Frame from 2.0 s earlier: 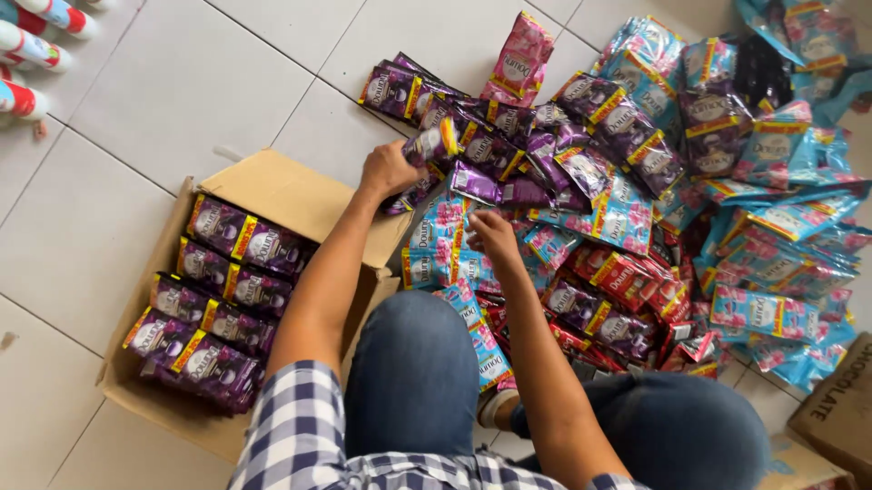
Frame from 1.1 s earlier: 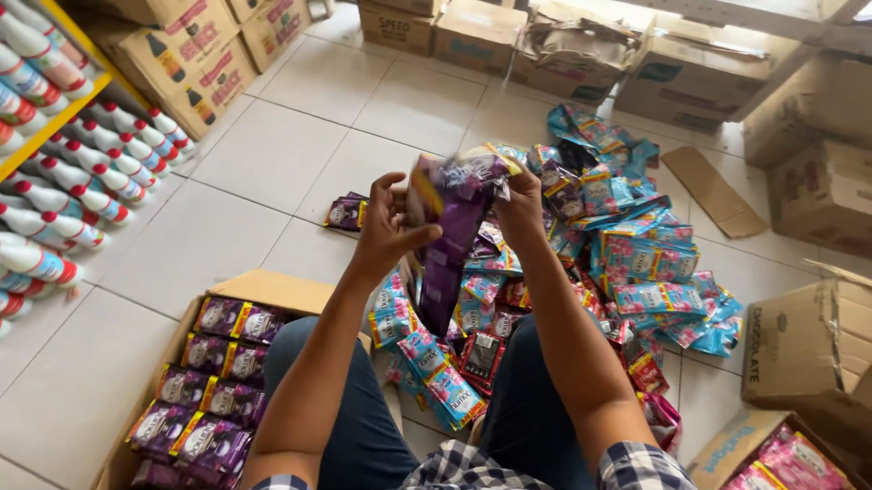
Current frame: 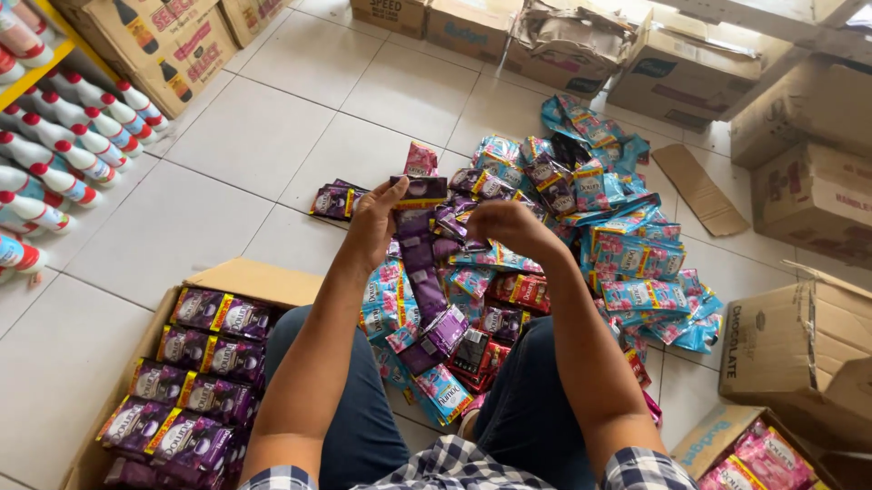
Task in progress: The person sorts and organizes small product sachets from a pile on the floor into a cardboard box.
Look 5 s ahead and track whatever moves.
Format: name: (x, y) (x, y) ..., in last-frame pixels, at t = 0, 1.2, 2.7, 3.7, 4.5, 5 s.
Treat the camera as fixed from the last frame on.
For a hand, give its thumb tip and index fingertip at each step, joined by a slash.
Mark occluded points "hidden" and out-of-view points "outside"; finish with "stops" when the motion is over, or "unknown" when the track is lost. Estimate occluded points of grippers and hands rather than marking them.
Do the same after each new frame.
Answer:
purple Downy sachet strip: (420, 252) (422, 235) (430, 231) (440, 222) (504, 217) (444, 240)
left hand: (404, 185)/(412, 183) (391, 168)/(391, 161) (409, 201)/(411, 204) (432, 192)/(428, 179) (430, 275)/(427, 270) (406, 206)/(424, 201)
right hand: (468, 244)/(463, 243) (430, 264)/(421, 250) (452, 212)/(445, 202) (474, 187)/(451, 179) (569, 186)/(571, 172) (482, 218)/(476, 205)

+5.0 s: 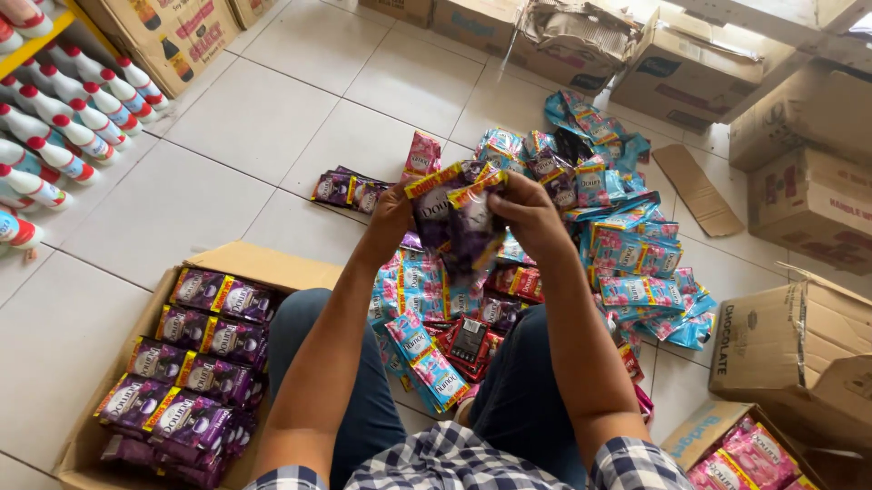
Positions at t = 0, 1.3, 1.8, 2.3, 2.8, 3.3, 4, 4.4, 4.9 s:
purple Downy sachet strip: (454, 218) (122, 442) (150, 456) (127, 478) (147, 460) stops
purple Downy sachet strip: hidden (403, 219) (403, 219) (403, 219) (403, 219) (410, 220) (429, 193) (445, 244) (442, 226)
left hand: (413, 185)/(432, 182) (129, 438)/(108, 433) (135, 454)/(123, 467) (165, 423)/(131, 440) (293, 255)/(289, 255) (393, 189)/(381, 197) (392, 164)/(402, 211) (404, 160)/(438, 168) (409, 170)/(429, 177)
right hand: (490, 200)/(485, 186) (197, 404)/(182, 373) (203, 393)/(196, 377) (190, 309)/(186, 294) (452, 179)/(453, 198) (416, 229)/(421, 212) (426, 141)/(430, 139) (479, 219)/(481, 215) (466, 198)/(469, 198)

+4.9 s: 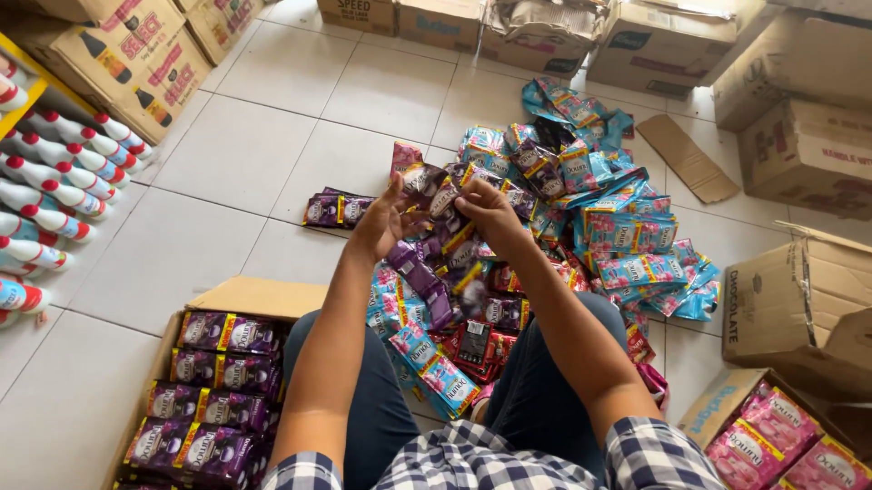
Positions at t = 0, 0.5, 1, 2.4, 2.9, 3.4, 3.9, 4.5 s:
purple Downy sachet strip: (436, 231) (447, 231) (449, 239) (462, 230) (442, 252) (444, 276) (441, 261) (449, 262)
left hand: (396, 178)/(419, 182) (445, 204)/(407, 143) (444, 199)/(441, 195) (456, 221)/(451, 205) (414, 186)/(418, 185) (381, 230)/(376, 215) (387, 208)/(389, 202) (438, 216)/(436, 214)
right hand: (459, 199)/(462, 199) (466, 192)/(450, 192) (469, 191)/(476, 184) (496, 125)/(500, 138) (459, 257)/(448, 247) (454, 280)/(450, 275) (489, 208)/(485, 203) (468, 221)/(462, 212)

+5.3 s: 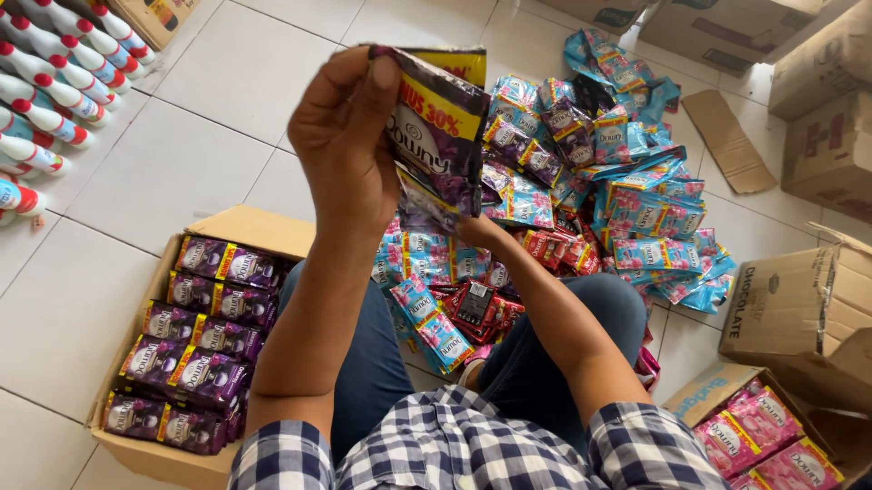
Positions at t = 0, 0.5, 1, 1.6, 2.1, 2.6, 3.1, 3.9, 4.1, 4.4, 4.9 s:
purple Downy sachet strip: (436, 150) (394, 254) (420, 195) (218, 241) (89, 372) (163, 389) (97, 436) (117, 425) (108, 416) (108, 400) (136, 422)
left hand: (377, 75)/(378, 58) (346, 227)/(340, 212) (405, 164)/(404, 159) (154, 149)/(159, 149) outside (177, 380)/(185, 369) (130, 401)/(83, 450) (146, 379)/(106, 384) (145, 377)/(111, 373) (138, 360)/(118, 361) (341, 219)/(336, 219)
right hand: (446, 226)/(436, 221) (464, 154)/(452, 153) (450, 162)/(444, 158) (251, 280)/(241, 172) (129, 345)/(99, 331) (197, 369)/(186, 337) (197, 382)/(180, 352) (197, 377)/(177, 350) (174, 355)/(147, 330) (310, 200)/(307, 189) (433, 208)/(431, 191)

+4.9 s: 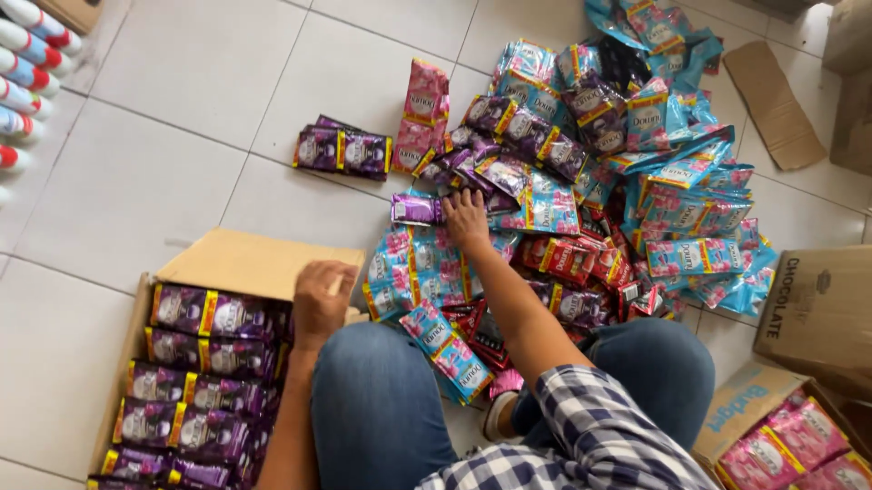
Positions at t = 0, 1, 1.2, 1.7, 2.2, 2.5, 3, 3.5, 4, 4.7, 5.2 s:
purple Downy sachet strip: (456, 201) (496, 145) (534, 135) (599, 112) (627, 147) (486, 243) (439, 261) (468, 254) (452, 252) (412, 203) (396, 373)
left hand: (352, 269)/(347, 268) (470, 243)/(466, 202) (447, 253)/(443, 240) (488, 270)/(461, 189) (426, 169)/(423, 161) (435, 182)/(441, 162) (448, 217)/(375, 171) (467, 266)/(467, 244) (444, 245)/(449, 220) (134, 325)/(150, 241) outside
right hand: (450, 216)/(447, 198) (620, 57)/(600, 15) outside (704, 119)/(704, 95) (673, 159)/(666, 138) (595, 193)/(581, 171) (416, 254)/(433, 215) (512, 184)/(482, 189) (485, 191)/(477, 210) (425, 237)/(421, 236) (439, 217)/(430, 209)

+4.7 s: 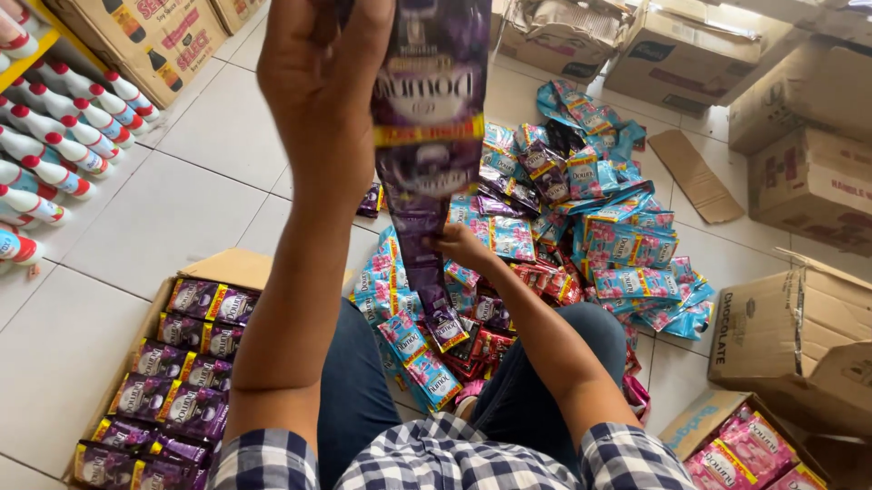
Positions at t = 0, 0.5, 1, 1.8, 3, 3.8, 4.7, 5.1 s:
purple Downy sachet strip: (425, 170) (400, 306) (427, 231) (467, 213) (407, 172) (393, 264) (156, 338) (180, 421)
left hand: (375, 3)/outside (269, 277)/(279, 240) (402, 198)/(408, 196) (446, 223)/(447, 218) (365, 63)/(383, 74) (313, 238)/(329, 215) (38, 306)/(79, 305) (150, 431)/(158, 417)
right hand: (425, 245)/(421, 246) (438, 230)/(431, 222) (465, 199)/(460, 192) (511, 175)/(503, 163) (422, 242)/(414, 231) (450, 198)/(443, 185) (156, 363)/(141, 306) (171, 409)/(166, 400)

